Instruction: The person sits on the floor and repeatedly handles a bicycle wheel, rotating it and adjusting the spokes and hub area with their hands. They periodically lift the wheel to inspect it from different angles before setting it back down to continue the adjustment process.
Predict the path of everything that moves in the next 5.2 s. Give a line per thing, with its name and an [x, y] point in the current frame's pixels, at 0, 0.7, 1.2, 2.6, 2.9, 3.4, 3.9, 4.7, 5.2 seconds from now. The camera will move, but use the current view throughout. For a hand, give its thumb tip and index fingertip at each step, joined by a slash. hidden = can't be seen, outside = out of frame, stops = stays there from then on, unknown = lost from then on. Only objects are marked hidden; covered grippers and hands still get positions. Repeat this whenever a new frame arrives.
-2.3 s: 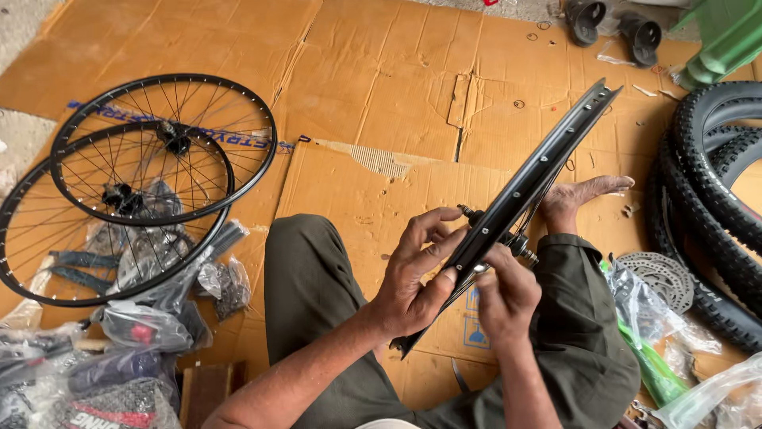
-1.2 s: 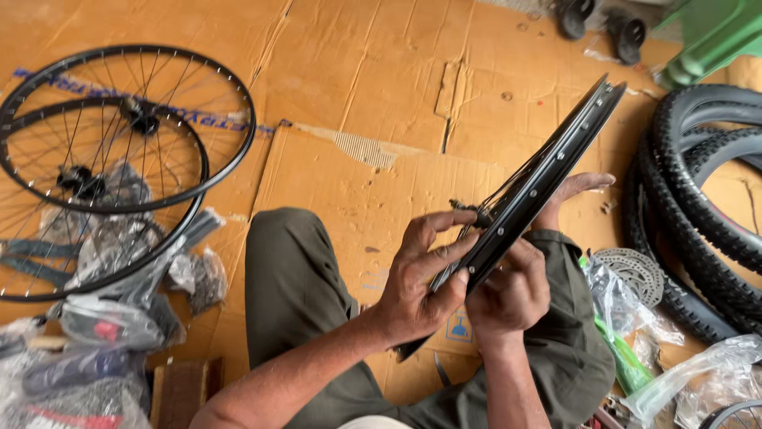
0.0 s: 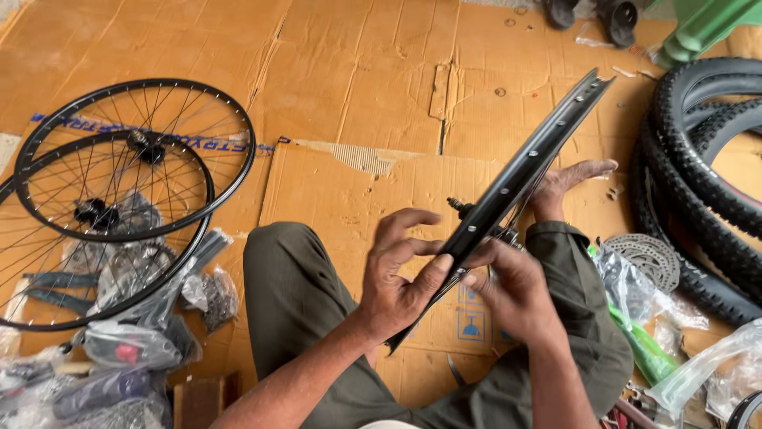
left hand: [452, 256]/[449, 242] [434, 269]/[446, 232] [434, 268]/[445, 239] [437, 277]/[451, 239] [446, 276]/[455, 241] [453, 270]/[456, 239] [440, 266]/[433, 231] [431, 266]/[437, 232] [432, 267]/[433, 247]
right hand: [457, 275]/[467, 260] [466, 245]/[442, 249] [440, 271]/[435, 249] [462, 265]/[462, 255] [452, 261]/[471, 259] [441, 279]/[444, 256] [434, 259]/[460, 264] [452, 257]/[443, 248] [462, 260]/[442, 232]

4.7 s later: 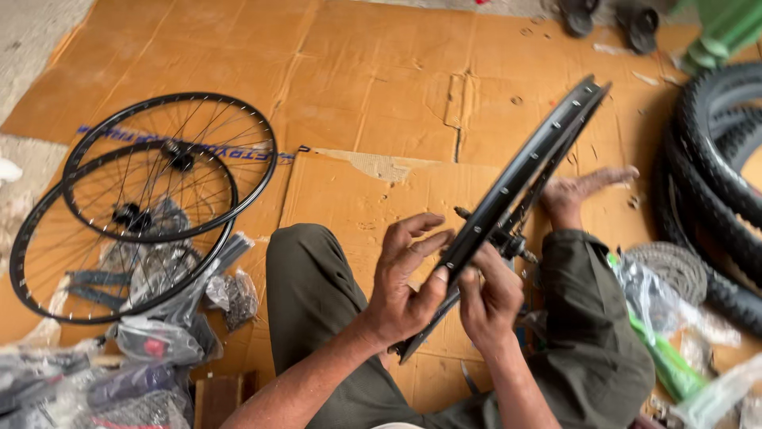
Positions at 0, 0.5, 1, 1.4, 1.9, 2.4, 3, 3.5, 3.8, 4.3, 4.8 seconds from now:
black spoked bicycle wheel: [498, 222] [502, 214] [512, 219] [529, 230] [532, 229] [544, 230] [520, 232] [495, 226] [499, 221] stops
small metal spoke wrench: hidden hidden hidden hidden hidden [492, 249] [470, 280] [482, 267] [490, 259] [503, 245] hidden
left hand: [444, 271]/[451, 238] [446, 272]/[447, 252] [450, 265]/[462, 238] [454, 273]/[448, 256] [458, 273]/[458, 258] [442, 280]/[454, 260] [457, 278]/[473, 244] [458, 269]/[471, 236] [465, 262]/[463, 236] [452, 265]/[454, 248] [449, 266]/[456, 232]
right hand: [467, 262]/[459, 253] [478, 265]/[458, 237] [447, 271]/[446, 249] [461, 290]/[443, 258] [450, 286]/[465, 261] [479, 260]/[491, 244] [475, 283]/[465, 260] [481, 277]/[479, 246] [477, 259]/[490, 267] [473, 251]/[499, 251] [465, 259]/[466, 247]

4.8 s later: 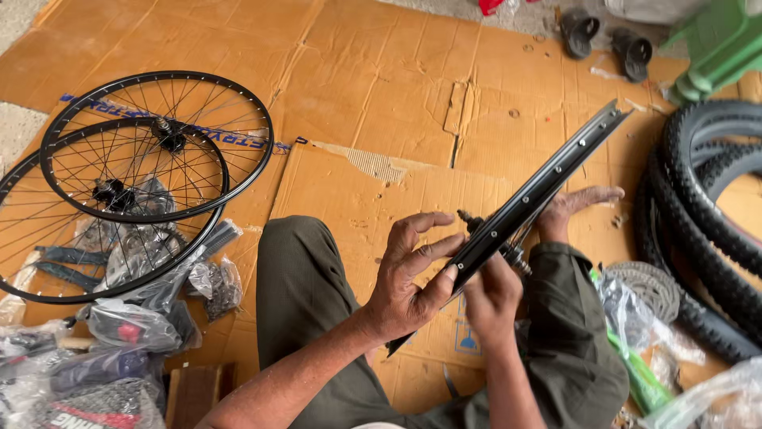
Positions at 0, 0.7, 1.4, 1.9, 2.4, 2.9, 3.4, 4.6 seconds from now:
black spoked bicycle wheel: [502, 231] [503, 230] [518, 236] [526, 235] [496, 229] [498, 234] [520, 230] [497, 239]
left hand: [455, 272]/[464, 240] [452, 265]/[458, 238] [453, 277]/[449, 227] [438, 282]/[453, 259] [450, 282]/[460, 251] [455, 288]/[457, 268] [458, 272]/[461, 262] [453, 278]/[452, 244]
right hand: [466, 267]/[467, 256] [440, 276]/[438, 258] [444, 276]/[465, 267] [487, 265]/[487, 256] [461, 273]/[475, 273] [458, 301]/[453, 275] [452, 280]/[450, 261] [455, 261]/[469, 258]

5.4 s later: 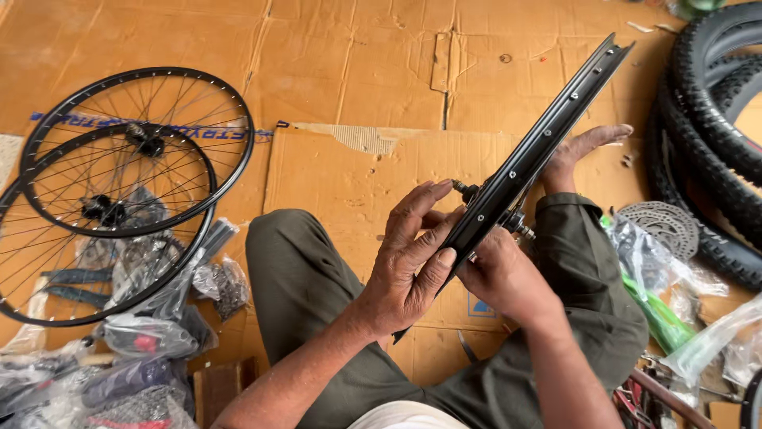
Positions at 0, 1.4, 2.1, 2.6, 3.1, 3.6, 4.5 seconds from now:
black spoked bicycle wheel: [502, 197] [493, 195] [491, 189] [488, 196] [514, 188] [494, 203] [485, 203]
small metal spoke wrench: hidden hidden hidden [462, 264] [474, 247] [466, 244] hidden
left hand: [454, 252]/[462, 210] [439, 257]/[453, 221] [440, 258]/[449, 224] [444, 256]/[438, 233] [438, 263]/[434, 232] [433, 254]/[444, 222] [427, 260]/[433, 225]
right hand: [452, 259]/[441, 224] [476, 245]/[478, 237] [454, 247]/[458, 230] [453, 265]/[463, 244] [453, 233]/[456, 219] [470, 251]/[476, 236] [435, 258]/[434, 247]

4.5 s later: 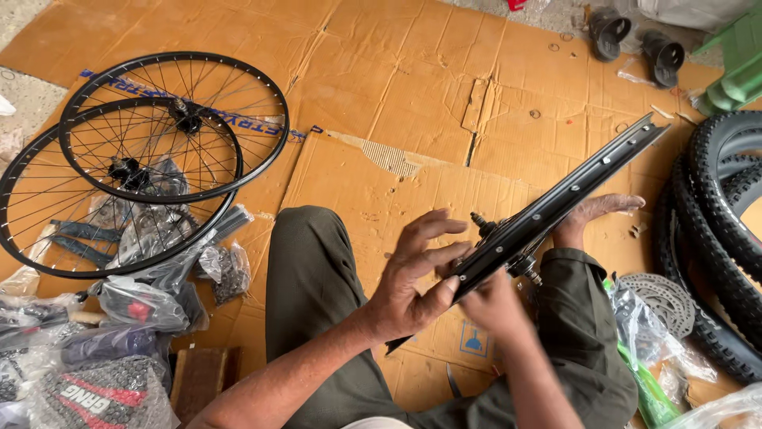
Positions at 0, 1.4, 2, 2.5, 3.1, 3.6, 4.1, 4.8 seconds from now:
black spoked bicycle wheel: [518, 236] [537, 240] [531, 233] [540, 232] [556, 235] [537, 245] [532, 233] [541, 233]
small metal spoke wrench: hidden hidden [484, 294] [487, 287] [500, 279] hidden hidden hidden
left hand: [458, 280]/[469, 247] [473, 292]/[493, 257] [478, 281]/[490, 250] [476, 280]/[474, 268] [472, 288]/[470, 263] [478, 288]/[495, 252] [486, 279]/[482, 245] [475, 275]/[494, 238]
right hand: [452, 281]/[454, 270] [492, 296]/[484, 280] [466, 292]/[469, 277] [466, 286]/[460, 266] [491, 270]/[495, 253] [500, 286]/[499, 271] [482, 261]/[499, 257] [458, 278]/[465, 257]

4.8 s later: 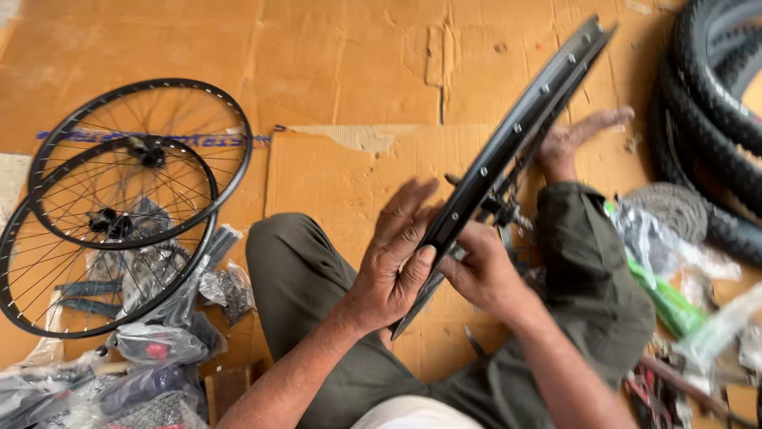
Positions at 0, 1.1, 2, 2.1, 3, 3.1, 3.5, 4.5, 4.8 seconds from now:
black spoked bicycle wheel: [494, 188] [491, 196] [486, 197] [485, 194] [473, 188] [474, 190] [488, 192] [479, 197] [477, 200]
left hand: [433, 249]/[444, 207] [424, 259]/[416, 224] [430, 264]/[441, 220] [429, 263]/[442, 219] [439, 256]/[448, 219] [439, 258]/[448, 221] [449, 256]/[437, 227] [427, 257]/[436, 216] [431, 255]/[433, 219]
right hand: [427, 253]/[428, 230] [441, 255]/[446, 220] [457, 250]/[456, 231] [461, 239]/[449, 229] [456, 236]/[473, 245] [452, 242]/[472, 249] [447, 248]/[446, 229] [454, 241]/[450, 228] [442, 237]/[450, 226]

